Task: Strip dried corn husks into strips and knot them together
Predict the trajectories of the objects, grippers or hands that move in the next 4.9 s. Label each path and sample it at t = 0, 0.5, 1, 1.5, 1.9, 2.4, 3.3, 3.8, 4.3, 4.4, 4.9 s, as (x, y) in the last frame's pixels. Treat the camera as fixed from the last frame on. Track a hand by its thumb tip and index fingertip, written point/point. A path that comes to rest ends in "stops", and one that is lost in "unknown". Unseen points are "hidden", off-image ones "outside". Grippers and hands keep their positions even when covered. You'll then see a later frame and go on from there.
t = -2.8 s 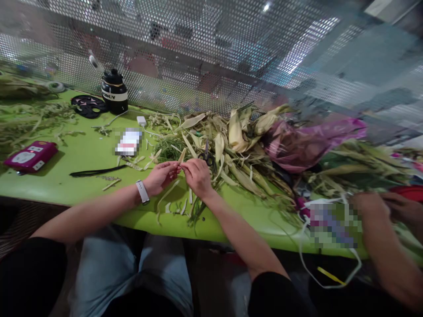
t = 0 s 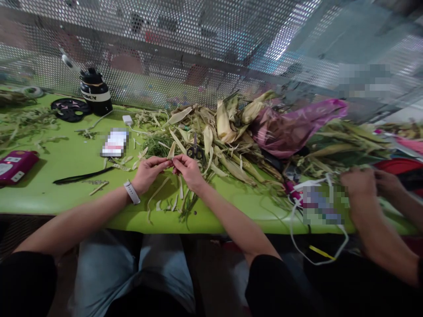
short pale corn husk strip: (172, 152) (173, 155) (166, 149) (165, 150) (161, 146) (159, 141) (163, 148) (164, 148) (162, 149) (161, 149) (159, 149)
small black-handled scissors: (195, 148) (195, 148) (193, 148) (194, 152) (202, 159) (187, 163) (171, 164) (171, 163) (171, 162) (171, 163) (179, 156)
left hand: (171, 164)/(170, 161) (169, 163)/(169, 161) (162, 154)/(162, 154) (162, 155)/(162, 155) (159, 152)/(159, 152) (154, 147)/(153, 148) (160, 153)/(160, 153) stops
right hand: (172, 160)/(173, 162) (170, 161)/(171, 164) (192, 153)/(195, 153) (195, 159)/(199, 158) (201, 156)/(201, 157) (184, 167)/(188, 162) (172, 172)/(179, 166) (172, 171)/(178, 165) (173, 171)/(177, 164) (173, 170)/(177, 165) (179, 161)/(185, 161)

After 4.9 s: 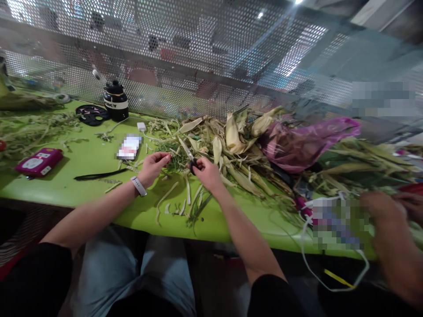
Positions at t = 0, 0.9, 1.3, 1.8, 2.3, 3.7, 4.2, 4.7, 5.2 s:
short pale corn husk strip: (172, 154) (175, 157) (178, 160) (183, 163) (185, 163) (183, 166) (181, 166) (181, 167) (193, 162)
left hand: (173, 157)/(172, 157) (176, 161)/(175, 161) (178, 163)/(178, 163) (182, 167)/(182, 166) (184, 168)/(183, 167) (182, 169)/(182, 169) (183, 168)/(181, 171) (183, 167)/(178, 172) (152, 150)/(151, 151)
right hand: (189, 167)/(195, 168) (200, 167)/(206, 169) (187, 164)/(186, 166) (184, 165)/(184, 172) (186, 165)/(186, 172) (184, 167)/(186, 173) (184, 167)/(184, 175) (182, 170)/(182, 173) (193, 162)/(192, 168)

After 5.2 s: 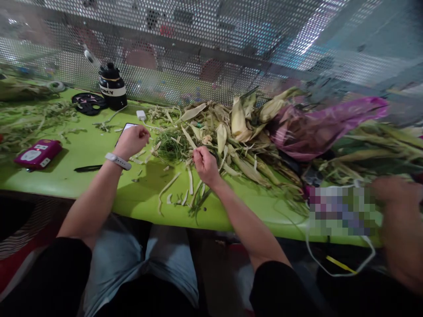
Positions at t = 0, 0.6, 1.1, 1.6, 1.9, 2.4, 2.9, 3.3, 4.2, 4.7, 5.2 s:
short pale corn husk strip: (195, 151) (190, 152) (191, 152) (188, 154) (192, 150) (191, 153) (189, 152) (189, 152) (187, 152) stops
knotted corn husk strips: (153, 151) (162, 159) (170, 148) (178, 154) (184, 154) (188, 160) (187, 157) (186, 157) (184, 150) (185, 155) (182, 152)
left hand: (151, 139)/(151, 141) (158, 166)/(160, 165) (167, 155)/(170, 156) (175, 159)/(172, 163) (180, 162)/(184, 149) (187, 162)/(186, 162) (186, 160)/(183, 158) (183, 157)/(181, 156) (184, 156)/(186, 148) (182, 157)/(181, 155) (181, 152)/(179, 154)
right hand: (194, 151)/(194, 158) (189, 155)/(189, 161) (191, 154)/(190, 159) (190, 154)/(185, 158) (194, 150)/(189, 154) (193, 149)/(189, 154) (193, 150)/(188, 154) (193, 148)/(190, 154) (188, 153)/(186, 156) stops

